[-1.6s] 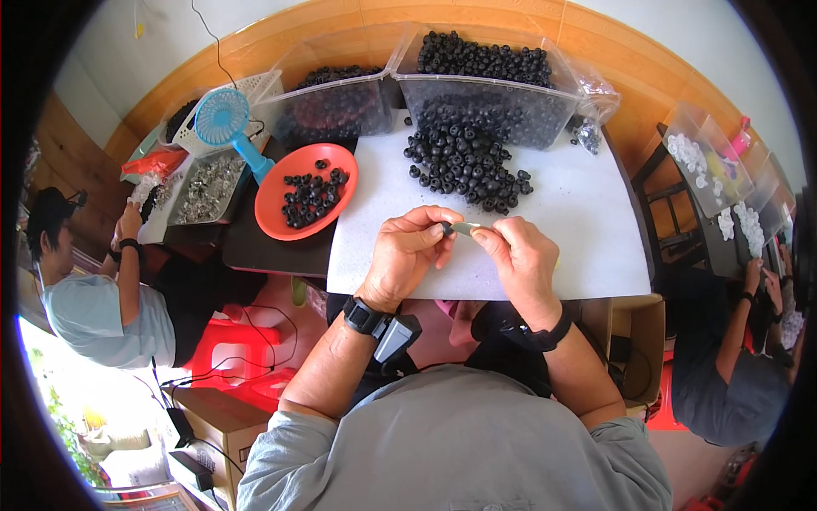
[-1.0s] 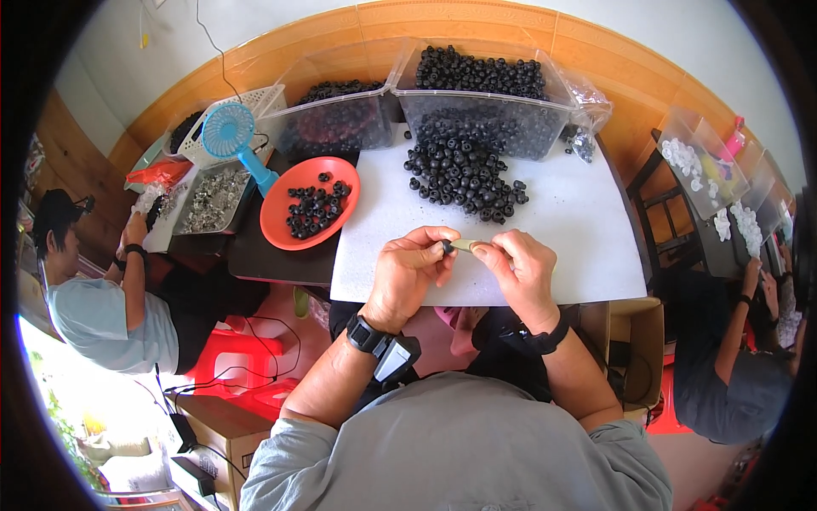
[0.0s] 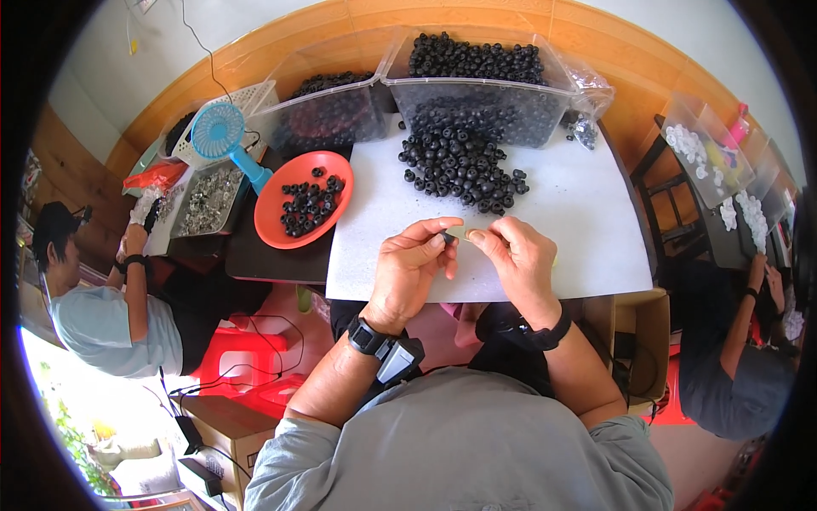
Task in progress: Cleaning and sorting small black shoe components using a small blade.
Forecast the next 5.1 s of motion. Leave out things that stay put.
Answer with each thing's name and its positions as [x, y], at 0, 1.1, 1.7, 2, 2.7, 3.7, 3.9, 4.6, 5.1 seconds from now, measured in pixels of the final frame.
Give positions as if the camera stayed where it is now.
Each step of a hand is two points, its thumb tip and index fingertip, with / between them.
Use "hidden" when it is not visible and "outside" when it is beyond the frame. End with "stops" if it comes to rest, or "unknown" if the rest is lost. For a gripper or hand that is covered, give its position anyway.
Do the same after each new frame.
small metal blade: [465, 234] [491, 245] [513, 224] [509, 228] [475, 232] [466, 236] [465, 242] [475, 234] [469, 230]
small black shoe component: hidden hidden [442, 223] [434, 220] [414, 232] [409, 226] [408, 225] [439, 225] [449, 238]
left hand: [441, 237]/[458, 223] [475, 216]/[496, 183] [430, 235]/[446, 214] [434, 227]/[432, 211] [410, 241]/[409, 222] [401, 234]/[410, 223] [397, 234]/[402, 222] [431, 225]/[444, 213] [442, 240]/[459, 220]
right hand: [473, 232]/[494, 242] [503, 243]/[517, 247] [528, 232]/[536, 231] [523, 234]/[537, 236] [490, 239]/[496, 234] [475, 235]/[493, 240] [474, 239]/[492, 244] [480, 234]/[497, 240] [476, 229]/[494, 239]

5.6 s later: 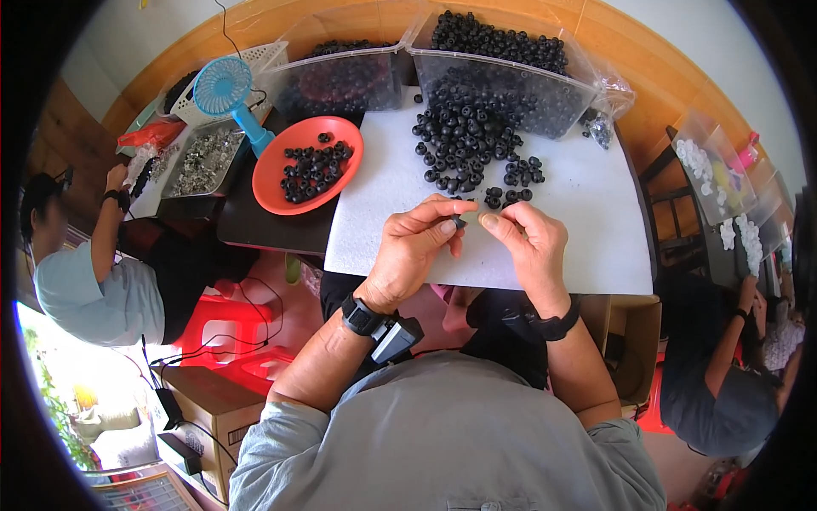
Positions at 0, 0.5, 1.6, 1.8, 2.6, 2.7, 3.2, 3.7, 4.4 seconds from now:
small metal blade: [476, 217] [485, 224] [477, 232] [477, 234] [474, 234] [473, 233] [471, 233] [464, 235] [535, 200]
blue handheld fan: [232, 101] [232, 101] [236, 102] [240, 101] [253, 98] [252, 98] [249, 98] [238, 97] [238, 97]
small black shoe component: hidden hidden [453, 205] [453, 205] [453, 205] [453, 205] [453, 205] [453, 205] [469, 209]
left hand: [453, 224]/[471, 204] [449, 220]/[465, 205] [256, 125]/[247, 118] [261, 118]/[254, 114] [267, 123]/[264, 114] [266, 124]/[264, 114] [263, 126]/[262, 111] [256, 147]/[254, 125] [462, 215]/[464, 201]
right hand: [485, 215]/[503, 230] [490, 223]/[505, 232] [486, 228]/[504, 236] [485, 229]/[504, 236] [485, 230]/[502, 233] [485, 229]/[502, 234] [482, 229]/[500, 237] [479, 231]/[495, 236] [553, 205]/[558, 219]

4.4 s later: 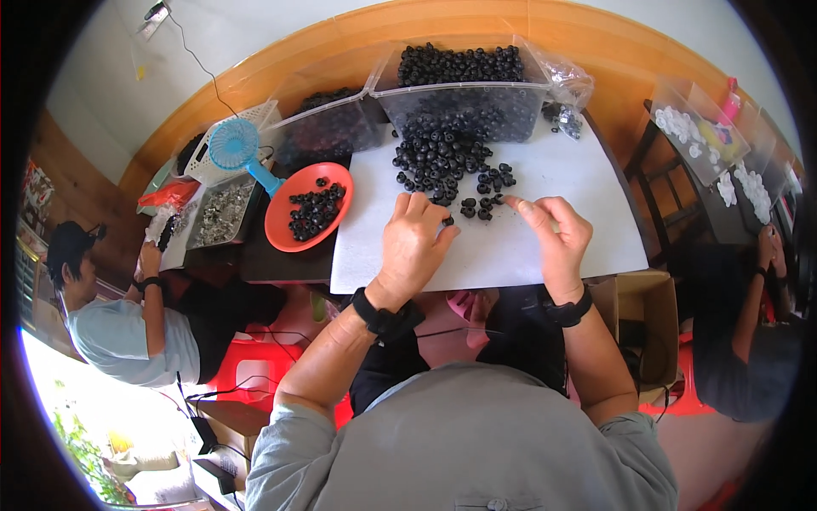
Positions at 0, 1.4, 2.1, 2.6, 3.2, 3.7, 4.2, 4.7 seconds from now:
small metal blade: [507, 201] [489, 228] [468, 233] [467, 232] [459, 238] [472, 241] [462, 244] [495, 231]
small black shoe component: [448, 221] [426, 238] [432, 241] [436, 244] [437, 246] [438, 247] [436, 247] hidden
left hand: [447, 229]/[446, 216] [422, 243]/[425, 237] [412, 236]/[416, 226] [432, 244]/[446, 229] [442, 253]/[455, 228] [442, 252]/[454, 234] [439, 253]/[452, 235] [322, 207]/[325, 192]
right hand: [524, 201]/[533, 214] [499, 224]/[520, 232] [475, 230]/[493, 236] [474, 229]/[491, 237] [467, 235]/[491, 246] [476, 237]/[495, 246] [467, 242]/[490, 248] [503, 230]/[521, 237]

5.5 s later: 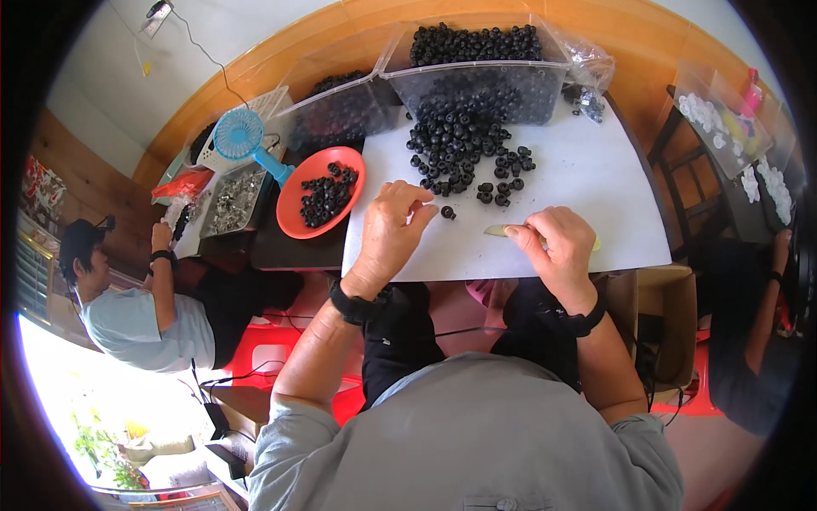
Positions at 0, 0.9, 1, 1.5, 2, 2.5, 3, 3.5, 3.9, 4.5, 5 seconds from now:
small metal blade: [500, 231] [498, 233] [499, 229] [493, 213] [488, 220] [487, 225] [487, 227] [488, 223] [479, 234] [544, 207] [543, 201]
small black shoe component: [447, 212] [439, 212] [441, 208] [459, 221] [464, 227] [465, 229] [464, 231] [465, 233] [460, 231] hidden hidden
left hand: [433, 210]/[432, 202] [436, 212]/[436, 206] [438, 211]/[438, 204] [454, 217]/[469, 209] [464, 231]/[477, 209] [466, 233]/[480, 213] [464, 234]/[478, 217] [465, 236]/[479, 218] [463, 235]/[478, 216] [343, 197]/[340, 178] [523, 193]/[533, 159]
right hand: [510, 227]/[534, 236] [508, 229]/[533, 237] [510, 226]/[534, 234] [504, 212]/[523, 224] [499, 218]/[520, 229] [497, 221]/[520, 232] [497, 225]/[519, 236] [497, 221]/[519, 233] [490, 231]/[514, 239] [553, 206]/[571, 219] [556, 201]/[572, 214]

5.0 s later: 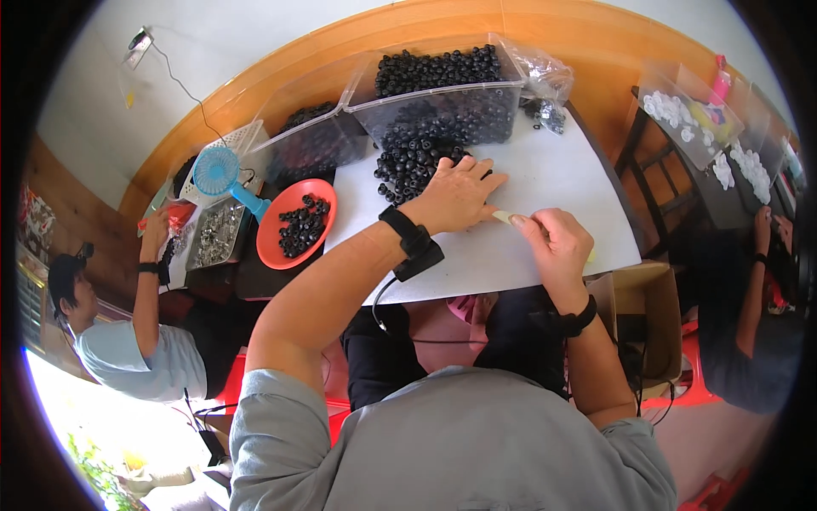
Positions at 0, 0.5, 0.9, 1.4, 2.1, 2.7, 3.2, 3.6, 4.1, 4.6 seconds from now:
small metal blade: [507, 217] [505, 224] [506, 223] [503, 225] [441, 220] [442, 245] [460, 244] [461, 241] [451, 246] [448, 248]
small black shoe component: hidden [473, 225] [479, 226] [426, 261] [407, 248] [411, 242] [422, 250] [434, 246] [437, 253] [435, 253]
left hand: [490, 211]/[498, 177] [425, 246]/[445, 225] [471, 236]/[481, 219] [422, 267]/[431, 257] [405, 255]/[399, 247] [407, 251]/[406, 240] [411, 249]/[423, 237] [427, 248]/[442, 230] [432, 256]/[446, 236] [431, 256]/[444, 236]
right hand: [520, 216]/[537, 227] [518, 223]/[536, 231] [517, 221]/[536, 231] [515, 225]/[535, 234] [454, 223]/[458, 221] [455, 241]/[466, 237] [471, 237]/[484, 237] [466, 237]/[491, 248] [459, 244]/[491, 255] [457, 248]/[488, 257]

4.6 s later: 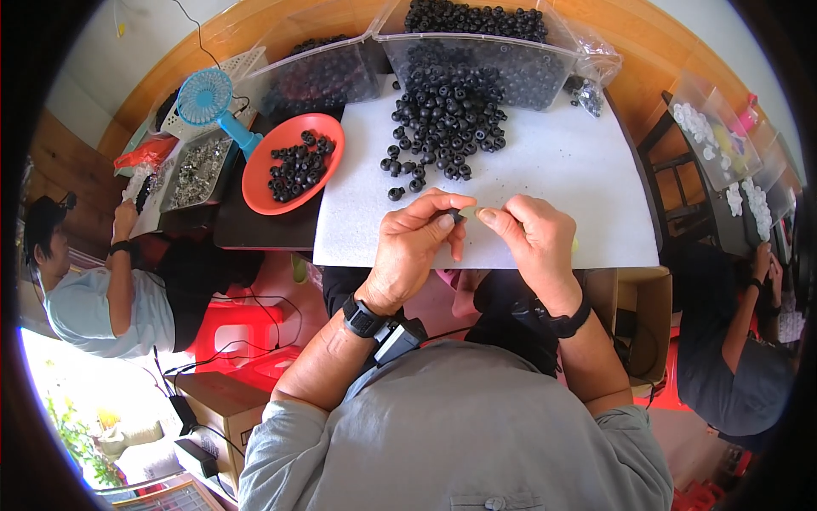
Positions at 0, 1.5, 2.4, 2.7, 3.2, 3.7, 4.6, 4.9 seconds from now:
small metal blade: [472, 212] [469, 227] [465, 232] [479, 209] [474, 211] [472, 215] [472, 218] [468, 228]
small black shoe component: [396, 193] hidden hidden [425, 209] [451, 217] stops
left hand: [452, 219]/[471, 199] [396, 190]/[395, 177] [387, 203]/[394, 199] [420, 214]/[433, 202] [446, 220]/[461, 201] [449, 225]/[466, 203] stops

